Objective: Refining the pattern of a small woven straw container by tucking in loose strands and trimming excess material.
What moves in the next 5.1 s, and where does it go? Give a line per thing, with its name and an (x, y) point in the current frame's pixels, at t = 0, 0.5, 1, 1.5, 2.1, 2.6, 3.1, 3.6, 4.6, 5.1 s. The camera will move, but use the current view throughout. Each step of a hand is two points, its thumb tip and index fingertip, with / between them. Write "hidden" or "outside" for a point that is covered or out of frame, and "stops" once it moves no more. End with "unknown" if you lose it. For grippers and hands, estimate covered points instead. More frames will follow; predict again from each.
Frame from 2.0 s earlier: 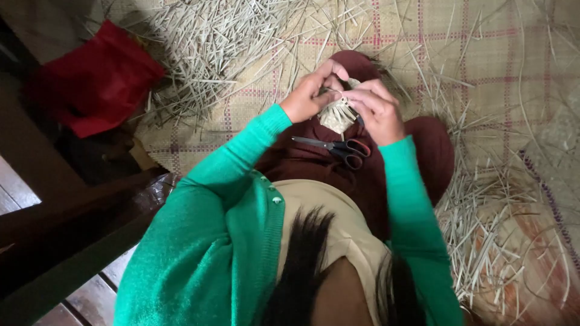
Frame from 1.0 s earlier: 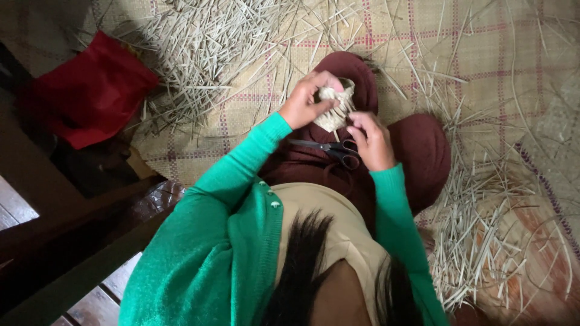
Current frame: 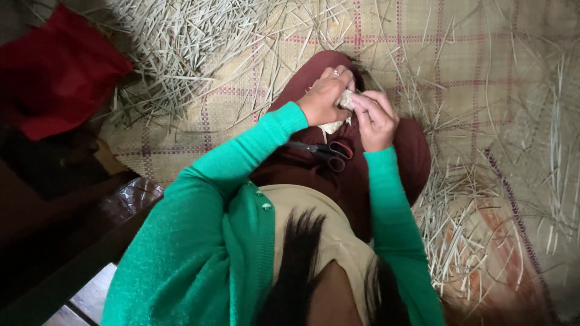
small woven straw container: (337, 110) (339, 112) (339, 114) (335, 111) (335, 110) (330, 117) (325, 116) (327, 115) (326, 104) (325, 107)
thin dark weaving pick: hidden hidden hidden hidden hidden (386, 119) (385, 106) (354, 94) hidden hidden
left hand: (348, 116)/(350, 89) (348, 117)/(352, 90) (347, 116)/(352, 93) (343, 113)/(348, 90) (346, 110)/(348, 88) (341, 108)/(346, 89) (341, 114)/(342, 94) (339, 109)/(342, 101) (330, 88)/(330, 89) (330, 89)/(333, 91)
right hand: (353, 102)/(351, 97) (353, 103)/(347, 102) (356, 106)/(352, 107) (351, 100)/(350, 99) (350, 102)/(347, 99) (345, 109)/(342, 104) (345, 108)/(340, 102) (343, 107)/(348, 100) (345, 89)/(336, 89) (342, 94)/(336, 97)

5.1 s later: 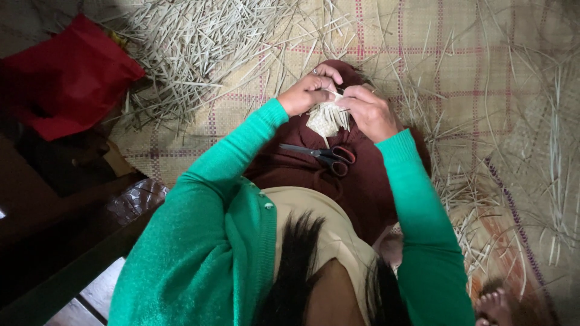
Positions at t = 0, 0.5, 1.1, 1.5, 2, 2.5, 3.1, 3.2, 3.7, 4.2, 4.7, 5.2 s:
small woven straw container: (329, 115) (334, 104) (325, 102) (327, 97) stops
thin dark weaving pick: hidden (363, 120) (346, 114) (338, 116) (341, 115) (339, 120) (346, 118) (347, 117) (345, 122) (344, 122) (349, 115) (341, 120)
left hand: (334, 98)/(337, 99) (337, 98)/(341, 97) (325, 115)/(328, 101) (318, 114)/(321, 96) (322, 118)/(328, 94) (323, 113)/(327, 98) (324, 109)/(330, 95) (324, 111)/(330, 99) (326, 116)/(327, 100) (321, 110)/(326, 92) (317, 107)/(326, 89) (321, 110)/(328, 91)
right hand: (345, 103)/(339, 106) (341, 111)/(347, 107) (327, 113)/(330, 114) (325, 114)/(327, 116) (326, 114)/(330, 115) (328, 113)/(330, 112) (326, 113)/(333, 115) (326, 113)/(334, 115) (330, 112)/(333, 115) (333, 115)/(335, 113) (330, 115)/(334, 110) (326, 111)/(332, 112)

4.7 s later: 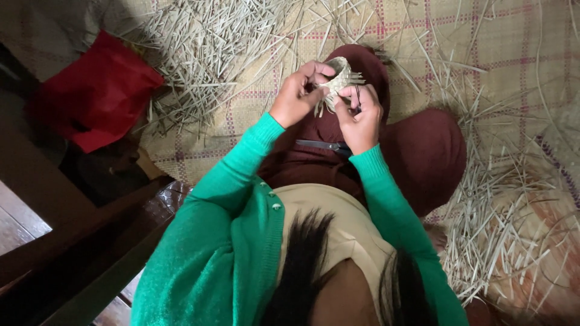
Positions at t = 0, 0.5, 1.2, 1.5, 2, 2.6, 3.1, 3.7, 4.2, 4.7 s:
small woven straw container: (337, 80) (338, 81) (337, 81) (337, 79) (352, 63) (380, 65) (388, 54) (382, 60) stops
thin dark weaving pick: (358, 100) (350, 106) (351, 102) (358, 105) (372, 110) (391, 117) (401, 107) hidden hidden hidden
left hand: (324, 94)/(332, 73) (328, 96)/(333, 75) (328, 94)/(328, 74) (327, 92)/(323, 78) (329, 83)/(329, 80) (360, 101)/(352, 104) (373, 93)/(366, 98) (370, 99)/(360, 105) stops
right hand: (339, 101)/(342, 96) (334, 98)/(340, 98) (333, 96)/(338, 98) (335, 92)/(339, 92) (356, 91)/(369, 80) (366, 95)/(373, 94) (374, 88)/(387, 95) (377, 96)/(377, 92) stops

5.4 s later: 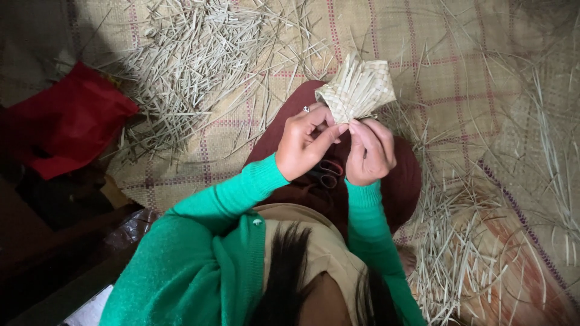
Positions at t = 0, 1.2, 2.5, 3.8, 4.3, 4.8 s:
small woven straw container: (356, 89) (363, 88) (313, 115) (321, 109) stops
left hand: (342, 125)/(333, 130) (353, 125)/(339, 132) (309, 132)/(308, 131) (304, 120)/(304, 126) (305, 122)/(305, 130) (304, 123)/(304, 132)
right hand: (352, 124)/(350, 122) (355, 118)/(368, 121) (314, 125)/(316, 124) (324, 133)/(316, 126) (322, 135)/(313, 127) (321, 135)/(311, 129)

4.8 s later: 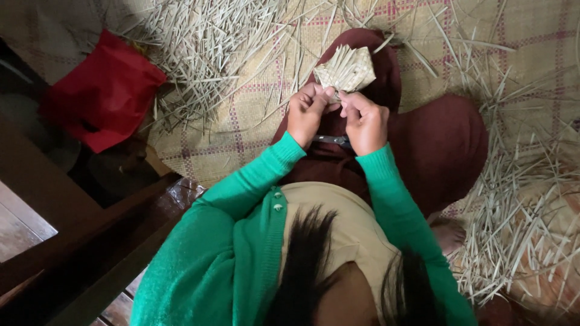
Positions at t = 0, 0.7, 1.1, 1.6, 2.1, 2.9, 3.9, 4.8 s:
small woven straw container: (345, 71) (343, 69) (351, 66) (346, 112) (338, 105) (338, 113) (374, 104) (393, 97)
thin dark weaving pick: hidden hidden hidden hidden (372, 89) hidden (420, 78) (449, 74)
left hand: (329, 89)/(330, 100) (326, 84)/(327, 92) (333, 89)/(331, 86) (347, 102)/(346, 76) (337, 98)/(349, 70) (346, 105)/(348, 81) (369, 86)/(390, 60) (380, 79)/(391, 52)
right hand: (348, 103)/(336, 97) (349, 99)/(346, 93) (348, 93)/(348, 86) (358, 102)/(353, 88) (353, 103)/(352, 100) (358, 104)/(355, 102) (394, 92)/(393, 90) (407, 78)/(408, 67)

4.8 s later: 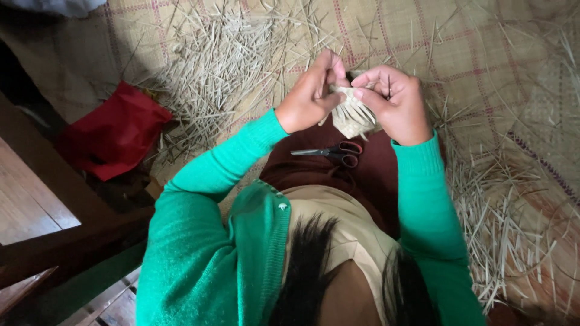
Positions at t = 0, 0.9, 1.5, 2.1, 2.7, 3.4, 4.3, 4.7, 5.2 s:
small woven straw container: (351, 110) (346, 88) (327, 122) (313, 120) (312, 119) (315, 124) (335, 114) (349, 116) (359, 103)
thin dark weaving pick: (388, 89) (399, 111) (371, 111) hidden hidden hidden (364, 131) (370, 132) (379, 135)
left hand: (338, 99)/(341, 75) (337, 92)/(334, 60) (329, 107)/(333, 98) (309, 112)/(314, 110) (311, 113)/(315, 109) (310, 114)/(324, 108) (333, 98)/(342, 75) (342, 114)/(349, 102) (346, 102)/(355, 95)
right hand: (359, 96)/(357, 87) (369, 110)/(372, 102) (349, 108)/(360, 103) (334, 131)/(326, 112) (328, 131)/(319, 119) (334, 131)/(326, 122) (349, 117)/(348, 118) (357, 122)/(360, 121) (364, 120)/(364, 119)

